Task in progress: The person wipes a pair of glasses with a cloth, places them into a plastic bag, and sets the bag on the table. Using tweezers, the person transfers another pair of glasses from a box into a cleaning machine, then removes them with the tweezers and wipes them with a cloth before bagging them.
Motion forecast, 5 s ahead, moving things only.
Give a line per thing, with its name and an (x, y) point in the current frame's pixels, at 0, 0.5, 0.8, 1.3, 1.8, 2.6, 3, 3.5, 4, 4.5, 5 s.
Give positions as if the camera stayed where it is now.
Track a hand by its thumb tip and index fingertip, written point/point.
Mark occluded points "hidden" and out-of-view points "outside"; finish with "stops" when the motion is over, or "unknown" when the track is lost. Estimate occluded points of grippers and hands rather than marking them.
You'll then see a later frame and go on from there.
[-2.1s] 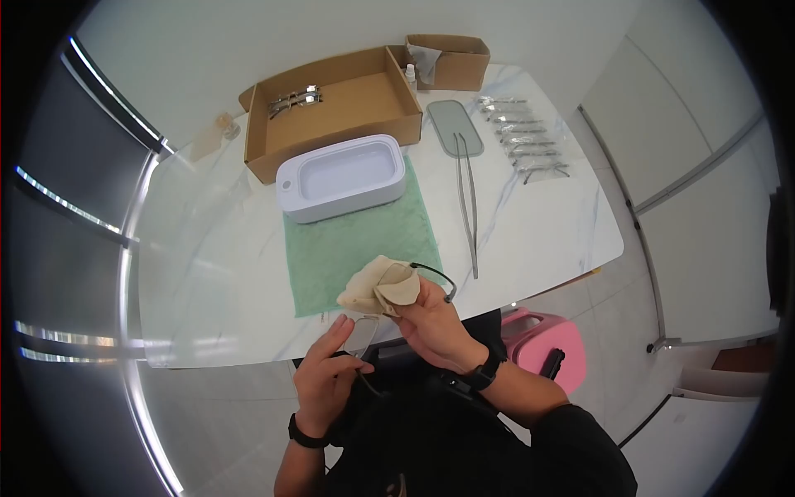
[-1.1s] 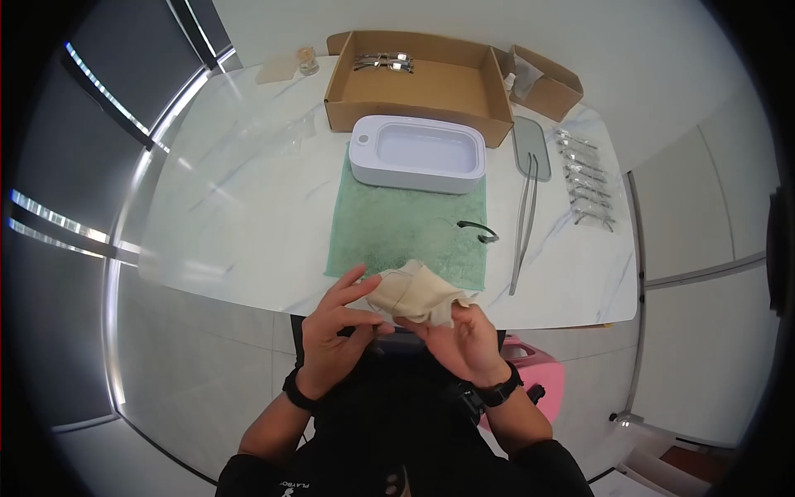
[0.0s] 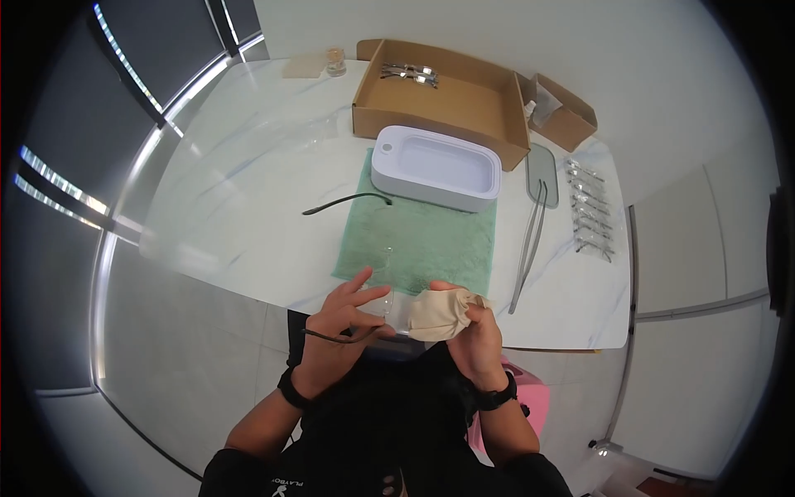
beige wiping cloth: (440, 313) (442, 281) (428, 292) (408, 297) (411, 296) (439, 264) (429, 270) (468, 288) (559, 221) (613, 174) (597, 148)
glasses with black arms: (389, 267) (418, 270) (416, 252) (431, 262) (436, 263) (427, 289) (429, 298) (419, 294) (419, 289) (412, 272) (408, 244)
left hand: (390, 333)/(377, 326) (372, 313)/(366, 307) (337, 286)/(360, 287) (380, 292)/(406, 283) (377, 304)/(382, 309) (385, 338)/(393, 334) (382, 339)/(394, 338) (370, 335)/(369, 332) (364, 323)/(363, 328) (337, 295)/(347, 300) (333, 268)/(343, 274)
right hand: (464, 307)/(431, 289) (458, 287)/(451, 257) (471, 293)/(428, 255) (410, 298)/(406, 263) (429, 277)/(411, 261) (464, 270)/(451, 240) (448, 270)/(442, 252) (484, 278)/(470, 256) (575, 199)/(571, 202) (628, 154)/(622, 158) (609, 133)/(604, 138)

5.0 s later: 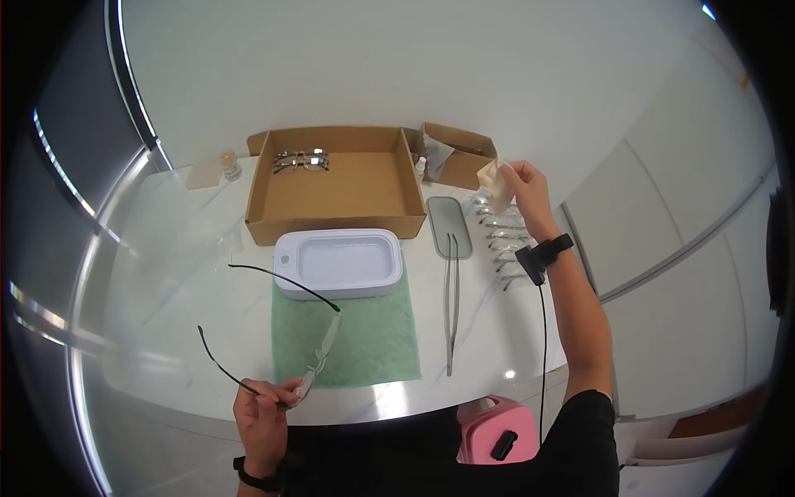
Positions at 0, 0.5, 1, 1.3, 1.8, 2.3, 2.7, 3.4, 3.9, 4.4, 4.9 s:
beige wiping cloth: (496, 186) (478, 168) stops
glasses with black arms: (319, 357) (325, 342) (322, 346) (338, 370) (343, 395) (345, 384) (330, 387) (328, 374) (359, 366) (371, 367) (380, 363)
left hand: (260, 398)/(273, 395) (267, 378)/(278, 378) (262, 362)/(278, 369) (268, 384)/(287, 389) (284, 394)/(305, 392) (306, 407)/(306, 410) (278, 408)/(305, 424) (267, 378)/(294, 400) (207, 257)/(218, 271) (211, 263)/(212, 256) (211, 273)/(210, 254)
right hand: (504, 167)/(501, 173) (489, 138)/(496, 142) (476, 243)/(467, 217) (390, 370)/(384, 322) (385, 376)/(377, 351) (392, 368)/(381, 353) (379, 373)/(372, 358) (377, 368)/(369, 346) (409, 362)/(403, 347) (422, 365)/(418, 349) (427, 363)/(425, 346)

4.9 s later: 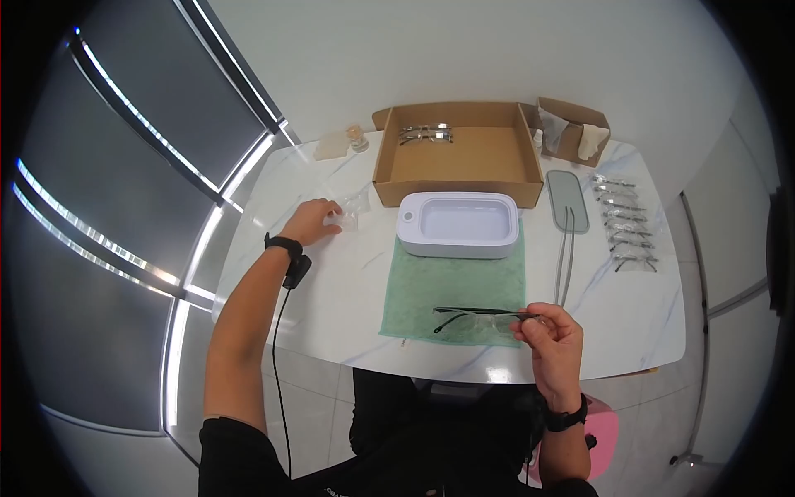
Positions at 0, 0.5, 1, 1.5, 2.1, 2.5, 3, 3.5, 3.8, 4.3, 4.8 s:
glasses with black arms: (482, 317) (467, 303) (460, 314) (457, 329) (454, 339) (471, 339) (471, 357) (601, 310) (634, 276) (638, 276) (633, 281)
clear plastic bag: (348, 210) (378, 279) (407, 313) (424, 327) (457, 331) (476, 332) (473, 360) (601, 311) (632, 277) stops
long metal tweezers: (565, 265) (565, 265) (565, 265) (565, 265) (565, 265) (565, 265) (565, 265) (565, 265) (565, 265) (565, 265) (558, 280)
left hand: (336, 230)/(337, 214) (369, 288)/(370, 281) (395, 319)/(398, 309) (421, 346)/(425, 321) (461, 349)/(460, 320) (446, 362)/(458, 333) (445, 375)/(455, 351) (445, 367)/(452, 335) (417, 367)/(427, 340) (399, 366)/(404, 342) (384, 345)/(389, 344)
right hand: (526, 323)/(527, 307) (518, 318)/(522, 299) (509, 333)/(515, 313) (498, 335)/(501, 314) (471, 341)/(473, 324) (510, 315)/(510, 299) (502, 356)/(502, 318) (612, 323)/(610, 304) (642, 288)/(640, 273) (649, 282)/(651, 271) (566, 288)/(550, 282)

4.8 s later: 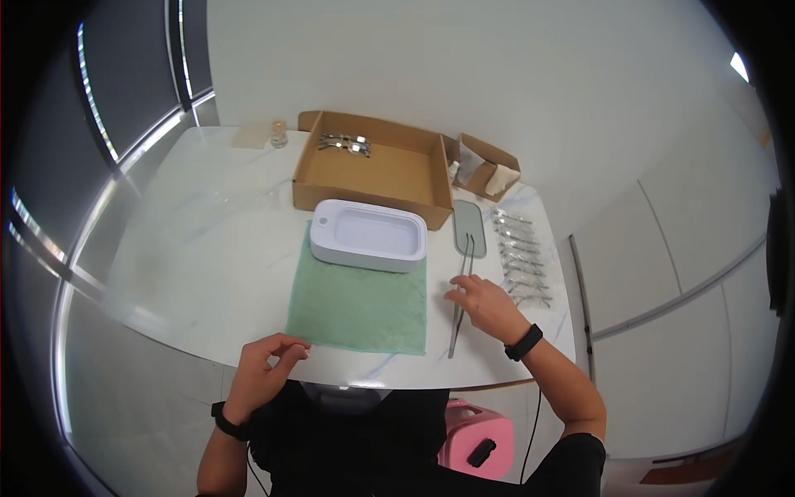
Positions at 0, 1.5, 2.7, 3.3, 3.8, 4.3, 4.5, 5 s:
long metal tweezers: (461, 296) (533, 138) (377, 101) (368, 99) (375, 102) (374, 104) (391, 100) (425, 179)
glasses with black arms: (344, 148) (344, 148) (344, 148) (342, 151) (344, 154) (343, 149) (345, 139) (376, 229)
left hand: (300, 349)/(303, 348) (269, 330)/(274, 348) (279, 339)/(276, 346) stops
right hand: (469, 303)/(454, 297) (509, 142)/(535, 117) (367, 102)/(378, 93) (361, 102)/(370, 93) (363, 109)/(370, 101) (366, 108)/(370, 102) (383, 103)/(388, 94) (403, 194)/(411, 180)

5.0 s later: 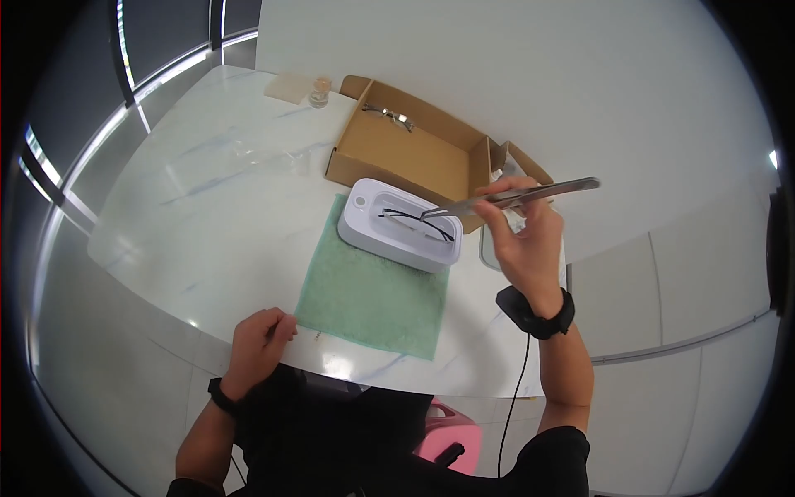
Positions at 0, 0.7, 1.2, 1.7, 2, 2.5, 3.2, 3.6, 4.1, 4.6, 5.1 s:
long metal tweezers: (512, 198) (510, 263) (507, 273) (495, 270) (493, 270) (487, 267) (500, 229) (503, 223) stops
glasses with black arms: (417, 224) (413, 238) (417, 239) (415, 239) (414, 240) (415, 235) (410, 228) (411, 223) (410, 223) (411, 221) (412, 217)
left hand: (290, 320)/(287, 331) (293, 317)/(292, 322) (347, 246)/(369, 208) (345, 229)/(354, 206) (348, 229)/(347, 214) (345, 232)/(349, 212) (302, 321)/(299, 331) (288, 309)/(275, 332) (289, 311)/(276, 335) (294, 314)/(280, 336) (294, 315)/(283, 336)
right hand: (479, 204)/(491, 192) (476, 270)/(494, 250) (475, 276)/(490, 258) (466, 276)/(478, 259) (463, 276)/(475, 260) (460, 268)/(474, 257) (484, 232)/(495, 220) (497, 222)/(506, 213) (503, 223)/(513, 214) (507, 219)/(514, 215) (518, 218)/(523, 213)

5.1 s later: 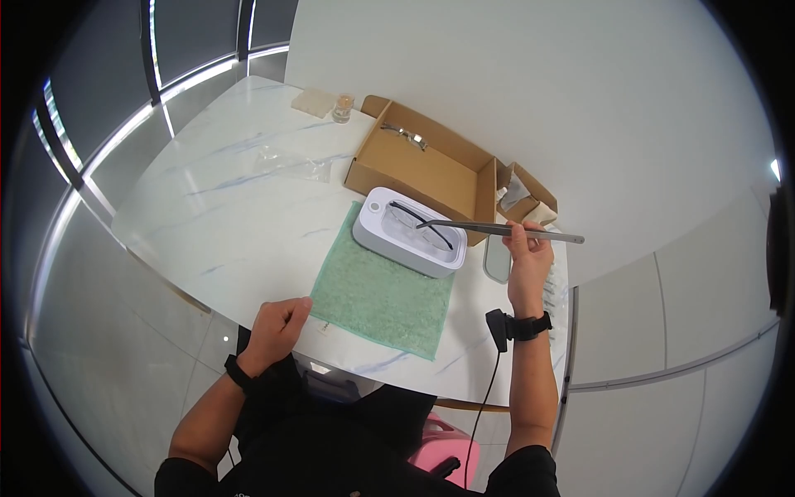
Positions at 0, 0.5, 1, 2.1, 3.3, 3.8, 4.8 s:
long metal tweezers: (502, 230) (493, 233) (491, 236) (494, 234) (500, 237) (482, 278) (516, 307)
glasses with black arms: (421, 225) (421, 223) (426, 219) (432, 215) (438, 217) (392, 288) (389, 293)
left hand: (306, 300)/(293, 321) (307, 300)/(294, 321) (309, 300)/(296, 321) (309, 300)/(296, 319) (309, 300)/(295, 319) (309, 300)/(295, 320) (324, 314)/(304, 333)
right hand: (517, 226)/(522, 222) (518, 231)/(514, 229) (513, 238)/(506, 237) (517, 238)/(509, 238) (525, 242)/(518, 241) (475, 281)/(490, 267) (511, 303)/(524, 303)

